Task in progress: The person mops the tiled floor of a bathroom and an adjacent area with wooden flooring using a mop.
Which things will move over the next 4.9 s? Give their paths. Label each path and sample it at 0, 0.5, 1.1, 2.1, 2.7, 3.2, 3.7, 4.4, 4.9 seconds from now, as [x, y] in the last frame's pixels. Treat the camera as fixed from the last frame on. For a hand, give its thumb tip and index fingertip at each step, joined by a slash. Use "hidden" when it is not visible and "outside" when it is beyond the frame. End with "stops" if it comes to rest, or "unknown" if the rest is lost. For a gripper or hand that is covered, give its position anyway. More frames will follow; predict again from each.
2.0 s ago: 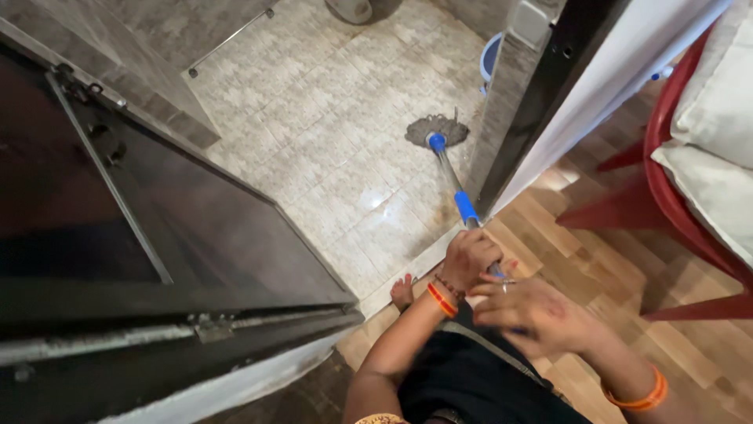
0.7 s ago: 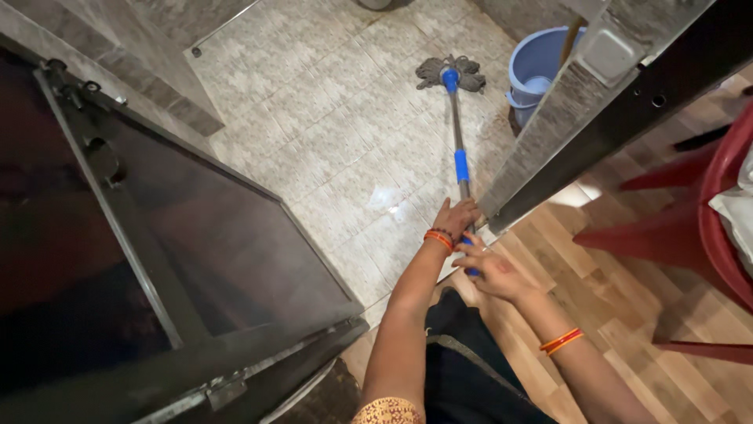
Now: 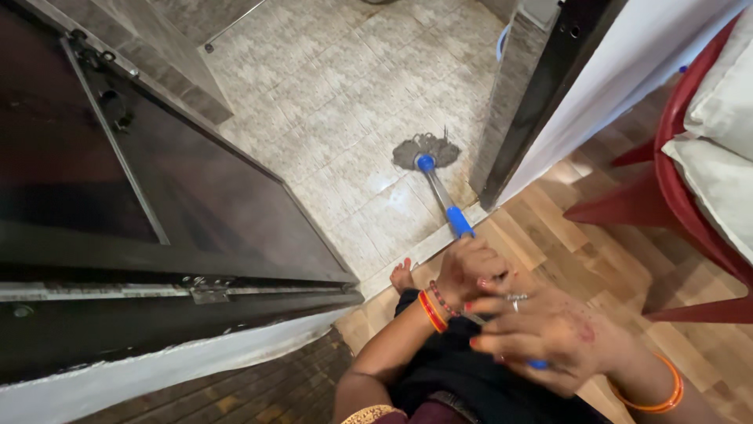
string mop with blue and steel handle: [458, 220] [425, 164] [417, 136] [439, 204] [407, 117] [435, 165] [448, 206] [407, 122] [434, 160]
left hand: [511, 273]/[494, 277] [473, 215]/[456, 219] [442, 187]/[445, 179] [507, 274]/[496, 270] [434, 172]/[433, 166] [486, 229]/[478, 223] [531, 263]/[519, 268] [437, 178]/[436, 174] [470, 234]/[471, 213]
right hand: [507, 361]/[480, 346] [456, 279]/[433, 269] [439, 228]/[424, 213] [488, 347]/[478, 328] [416, 200]/[411, 181] [459, 258]/[448, 237] [502, 350]/[501, 343] [416, 203]/[402, 193] [465, 259]/[452, 245]

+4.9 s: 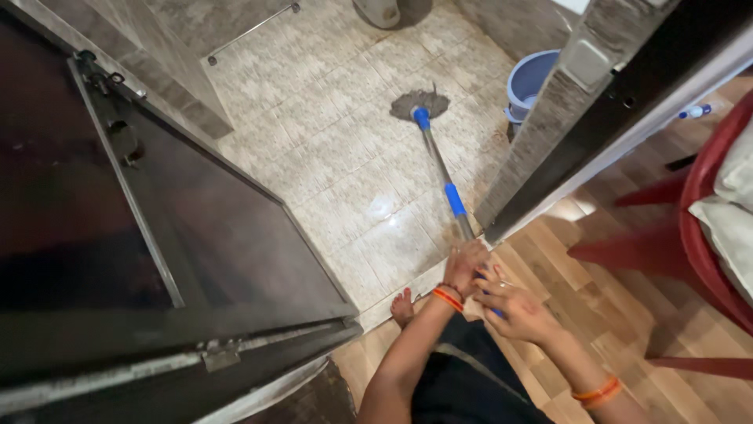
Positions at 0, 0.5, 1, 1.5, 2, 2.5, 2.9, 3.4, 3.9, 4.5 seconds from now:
string mop with blue and steel handle: [454, 199] [506, 293] [448, 205] [437, 189] [496, 270] [482, 213] [472, 140] [473, 207] [493, 267] [450, 165]
left hand: [488, 276]/[490, 255] [578, 361]/[557, 359] [497, 263]/[482, 267] [472, 242]/[467, 239] [553, 336]/[535, 337] [528, 276]/[506, 277] [493, 191]/[485, 189] [496, 263]/[493, 256] [550, 324]/[521, 325] [476, 213]/[471, 211]
right hand: [488, 309]/[475, 293] outside [482, 338]/[468, 335] [445, 282]/[441, 276] [518, 410]/[506, 400] [490, 317]/[485, 308] [472, 222]/[474, 207] [475, 322]/[475, 315] outside [471, 258]/[453, 246]

